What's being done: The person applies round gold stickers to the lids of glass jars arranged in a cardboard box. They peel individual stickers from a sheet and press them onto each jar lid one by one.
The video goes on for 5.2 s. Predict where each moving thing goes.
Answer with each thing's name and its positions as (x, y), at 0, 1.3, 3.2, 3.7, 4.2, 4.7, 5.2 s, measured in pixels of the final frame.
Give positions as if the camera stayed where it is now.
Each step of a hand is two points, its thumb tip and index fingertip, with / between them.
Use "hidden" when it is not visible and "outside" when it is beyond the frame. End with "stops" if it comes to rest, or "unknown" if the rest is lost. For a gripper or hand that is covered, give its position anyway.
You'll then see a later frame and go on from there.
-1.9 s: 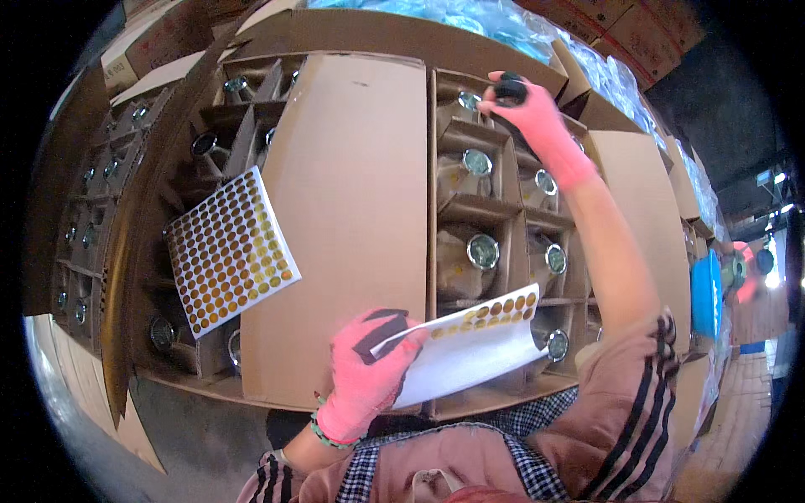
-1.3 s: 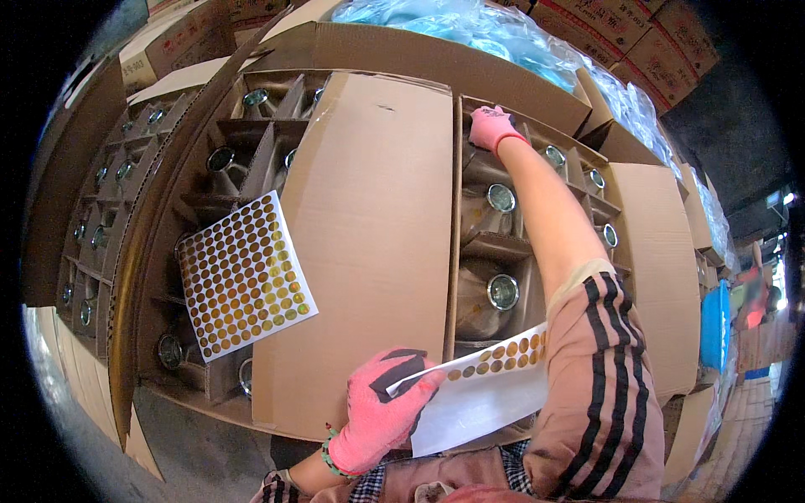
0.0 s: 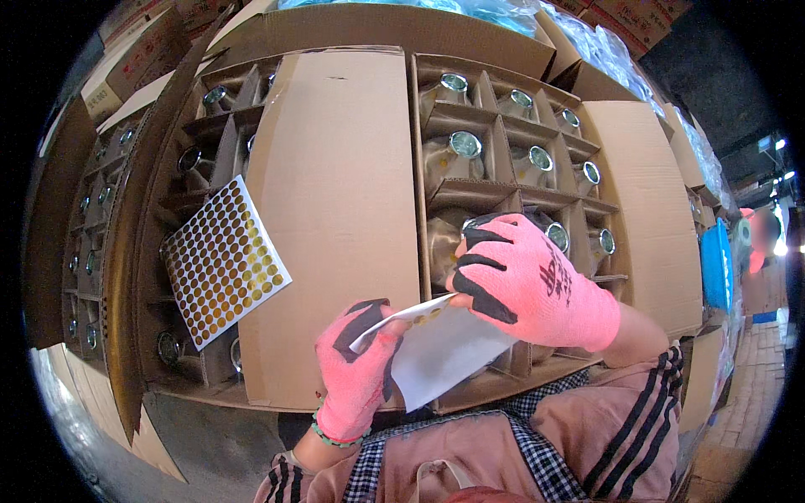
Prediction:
partly used white sheet of gold stickers: (443, 346) (462, 335) (448, 341) (464, 320) (452, 321) (462, 347) (445, 366)
left hand: (399, 326)/(392, 316) (398, 330)/(391, 328) (401, 324)/(397, 319) (400, 329)/(386, 325) (384, 332)/(369, 332) (412, 362)/(407, 347) (413, 366)/(411, 341)
right hand: (471, 302)/(469, 285) (509, 92)/(509, 82) (494, 307)/(490, 291) (583, 116)/(587, 111) (559, 119)/(559, 110) (549, 237)/(561, 206) (517, 348)/(528, 312)

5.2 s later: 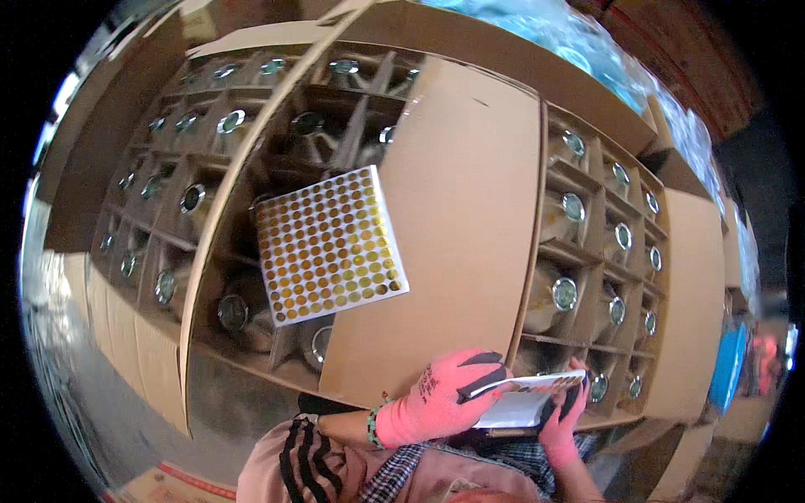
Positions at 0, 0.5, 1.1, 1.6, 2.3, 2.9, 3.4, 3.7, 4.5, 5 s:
partly used white sheet of gold stickers: (526, 397) (502, 342) (243, 331) (220, 318) (221, 382) (218, 386) (216, 379) (210, 382) (305, 410) (294, 381)
full sheet of gold stickers: (330, 245) (330, 245) (330, 245) (330, 245) (264, 183) (112, 211) stops
cardboard box flap with taped edge: (447, 233) (447, 233) (447, 233) (447, 233) (447, 233) (447, 233) (447, 230) (442, 243) (579, 319) (582, 272)
plain cardboard box flap: (233, 189) (233, 189) (179, 168) (200, 167) (171, 208) (189, 181) stops
left hand: (498, 392)/(504, 371) (450, 333)/(440, 309) (196, 323)/(183, 318) (184, 313)/(184, 307) (198, 355)/(200, 349) (211, 377)/(209, 365) (196, 359)/(187, 352) (177, 364)/(176, 359) (196, 387)/(216, 346) (239, 337)/(261, 319)
right hand: (560, 393)/(578, 365) (574, 406)/(568, 370) (545, 397)/(556, 374) (440, 423)/(455, 394) (294, 237)/(295, 211) (136, 251)/(119, 214) (315, 354)/(325, 334) (344, 402)/(358, 373) (542, 489)/(597, 499) (613, 422)/(617, 399)

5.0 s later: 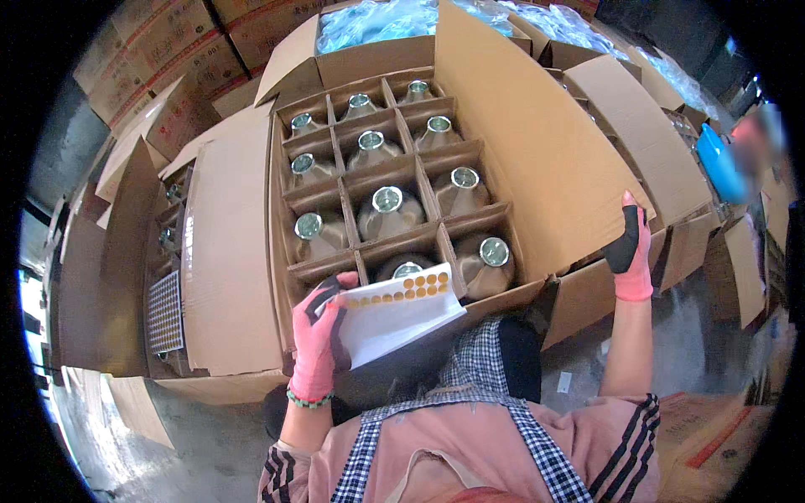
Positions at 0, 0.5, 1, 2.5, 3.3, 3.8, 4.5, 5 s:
partly used white sheet of gold stickers: (398, 312) (390, 309) (415, 352) (402, 323) (381, 334) (391, 328) (339, 278) (352, 298)
cardboard box flap with taped edge: (535, 151) (529, 141) (440, 164) (508, 154) stops
left hand: (343, 296)/(351, 283) (348, 293)/(356, 280) (383, 325)/(387, 318) (353, 301)/(361, 282) (348, 305)/(361, 300) (340, 296)/(349, 289) (269, 274)/(278, 270) (294, 280)/(304, 274)
right hand: (619, 201)/(611, 193) (622, 199)/(607, 185) (490, 285)/(500, 224) (502, 262)/(503, 227) (426, 313)/(419, 301) (448, 299)/(447, 296) (493, 272)/(490, 260) (459, 253)/(456, 229)

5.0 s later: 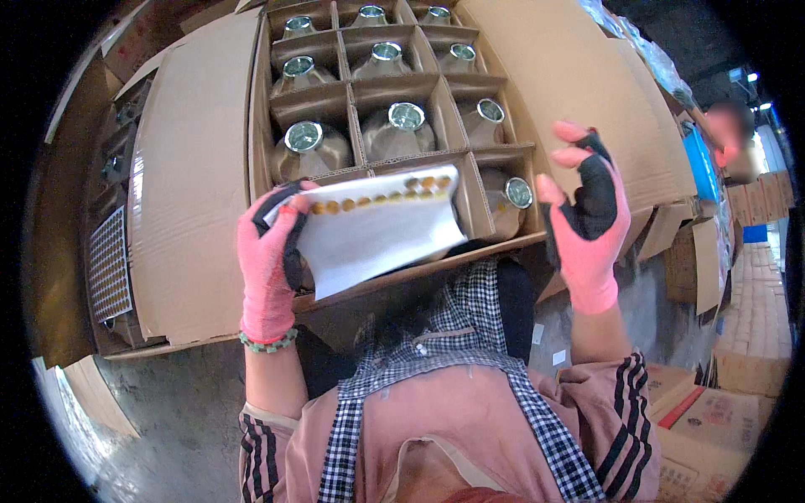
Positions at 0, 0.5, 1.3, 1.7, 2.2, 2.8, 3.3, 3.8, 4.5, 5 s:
partly used white sheet of gold stickers: (380, 226) (390, 252) (341, 198) (278, 168) (333, 220) (347, 242) (332, 255) (282, 238) (294, 275) (291, 280)
left hand: (301, 199)/(310, 192) (338, 218)/(345, 212) (240, 199)/(249, 186) (193, 204)/(190, 190) (235, 201)/(246, 184) (276, 208)/(288, 196) (265, 204)/(276, 195) (200, 206)/(215, 190) (211, 253)/(231, 232) (208, 268)/(236, 244)
right hand: (542, 184)/(556, 158) (454, 225)/(469, 208) (480, 217)/(489, 204) (423, 239)/(425, 231) (479, 176)/(490, 136) (416, 209)/(431, 185) (420, 216)/(421, 202) (362, 187)/(356, 147) (401, 259)/(388, 237) (386, 318)/(376, 309)

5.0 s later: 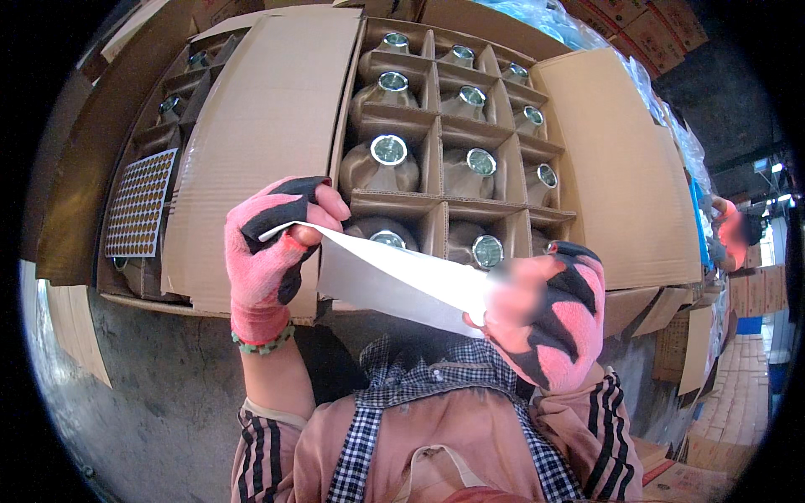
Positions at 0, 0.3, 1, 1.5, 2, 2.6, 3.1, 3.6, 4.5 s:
left hand: (315, 244)/(332, 230) (320, 242)/(333, 228) (330, 241)/(340, 225) (329, 244)/(339, 228) (333, 243)/(343, 229) (331, 244)/(344, 229) (334, 243)/(343, 227) (335, 243)/(345, 230) (338, 254)/(347, 236)
right hand: (474, 330)/(485, 319) (473, 315)/(482, 304) (476, 312)/(485, 295) (469, 323)/(486, 317) (471, 331)/(477, 317) (472, 349)/(477, 327) (469, 342)/(475, 332) (465, 333)/(485, 327) (482, 330)/(482, 306)

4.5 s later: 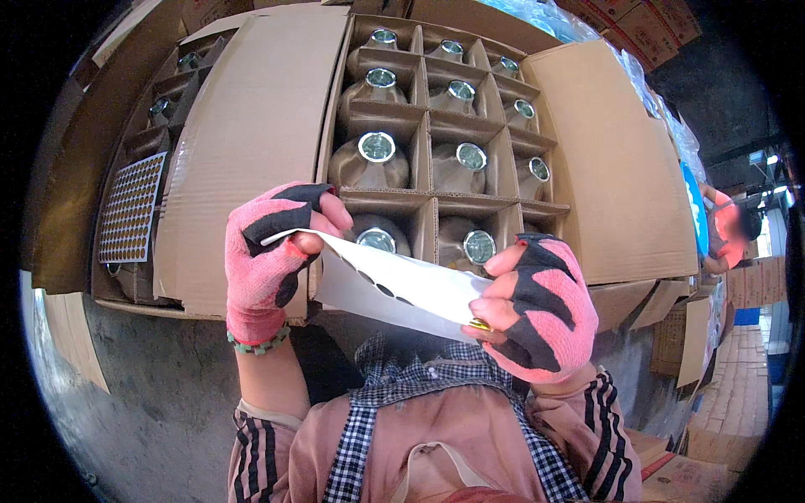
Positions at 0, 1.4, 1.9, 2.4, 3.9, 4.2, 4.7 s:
partly used white sheet of gold stickers: (396, 285) (402, 290) (443, 353) (445, 350) (451, 358) (450, 357) (454, 346)
round gold sticker: (479, 326) hidden (487, 304) (472, 298) (462, 319) (476, 323) (469, 304)
left hand: (321, 254)/(332, 235) (324, 269)/(341, 230) (418, 341)/(441, 318) (420, 318)/(430, 304) (430, 331)/(431, 304) (445, 331)/(432, 308) (417, 322)/(417, 291)
right hand: (473, 328)/(471, 304) (469, 332)/(475, 318) (458, 318)/(459, 298) (471, 313)/(466, 301) (450, 333)/(459, 316) (454, 333)/(456, 314) (467, 326)/(479, 300)

